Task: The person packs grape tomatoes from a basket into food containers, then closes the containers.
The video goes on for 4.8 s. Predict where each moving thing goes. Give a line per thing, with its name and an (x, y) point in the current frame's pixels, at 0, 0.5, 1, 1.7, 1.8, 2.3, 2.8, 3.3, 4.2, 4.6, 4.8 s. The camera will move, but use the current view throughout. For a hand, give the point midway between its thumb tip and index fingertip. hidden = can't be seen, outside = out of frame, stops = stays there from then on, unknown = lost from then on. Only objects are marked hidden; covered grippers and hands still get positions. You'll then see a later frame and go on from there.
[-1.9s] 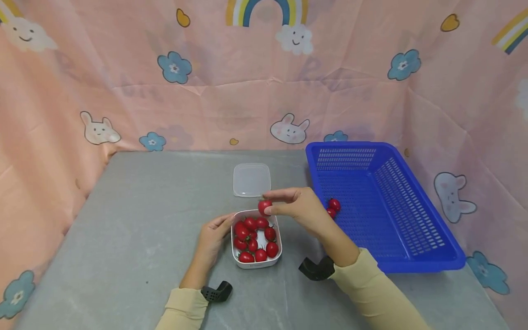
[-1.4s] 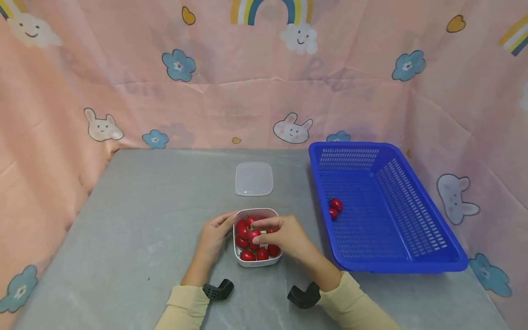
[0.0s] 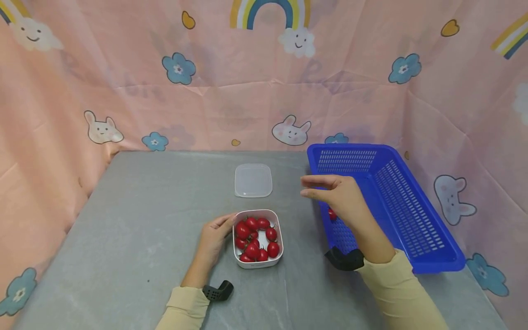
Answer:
red grape tomato: (335, 206) (335, 206) (335, 206) (335, 206) (336, 206) (334, 203) (331, 182) (316, 183) (276, 209) (263, 217) (258, 222)
right hand: (308, 185) (335, 175) (342, 182) (342, 197) (341, 199) (339, 200) (338, 177) (324, 179) (282, 204) (270, 212) (265, 218)

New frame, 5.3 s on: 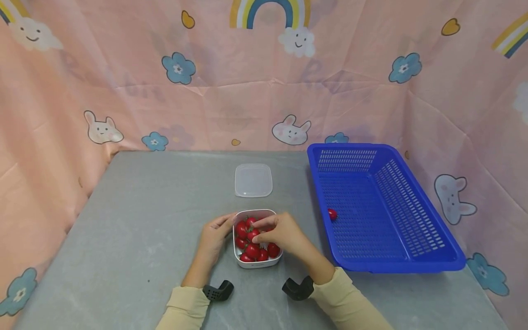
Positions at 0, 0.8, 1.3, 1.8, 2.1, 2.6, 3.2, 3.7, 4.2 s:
right hand: (260, 232) (260, 233) (270, 220) (310, 191) (332, 184) (343, 183) (340, 192) (337, 202) (334, 210)

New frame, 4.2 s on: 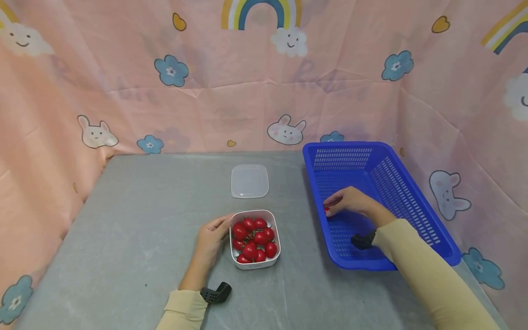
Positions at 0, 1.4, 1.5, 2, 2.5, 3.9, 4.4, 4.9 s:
red grape tomato: (328, 210) (287, 196) (281, 199) (256, 208) (256, 223) (261, 225) stops
left hand: (243, 217) (243, 217) (243, 217) (243, 216) (243, 216) (242, 196) (236, 172) (237, 177)
right hand: (330, 209) (293, 194) (288, 197) (262, 206) (262, 221) (277, 165) (277, 169) (278, 177)

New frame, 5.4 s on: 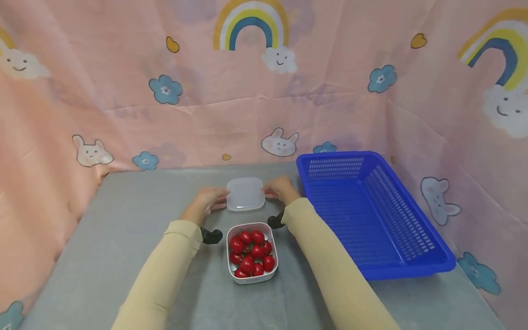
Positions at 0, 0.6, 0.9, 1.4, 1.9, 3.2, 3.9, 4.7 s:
translucent square plastic lid: (245, 193) (244, 191) (243, 196) (242, 198) (246, 201) (250, 231) (252, 247) (251, 248)
left hand: (235, 191) (232, 190) (231, 197) (232, 199) (233, 205) (235, 236) stops
right hand: (273, 186) (272, 183) (271, 185) (272, 189) (275, 194) (280, 224) (281, 236) (283, 238)

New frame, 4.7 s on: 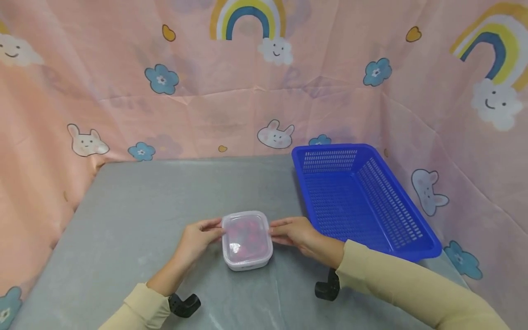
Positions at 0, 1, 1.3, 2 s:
right hand: (277, 228) (274, 227) (271, 215) (274, 229)

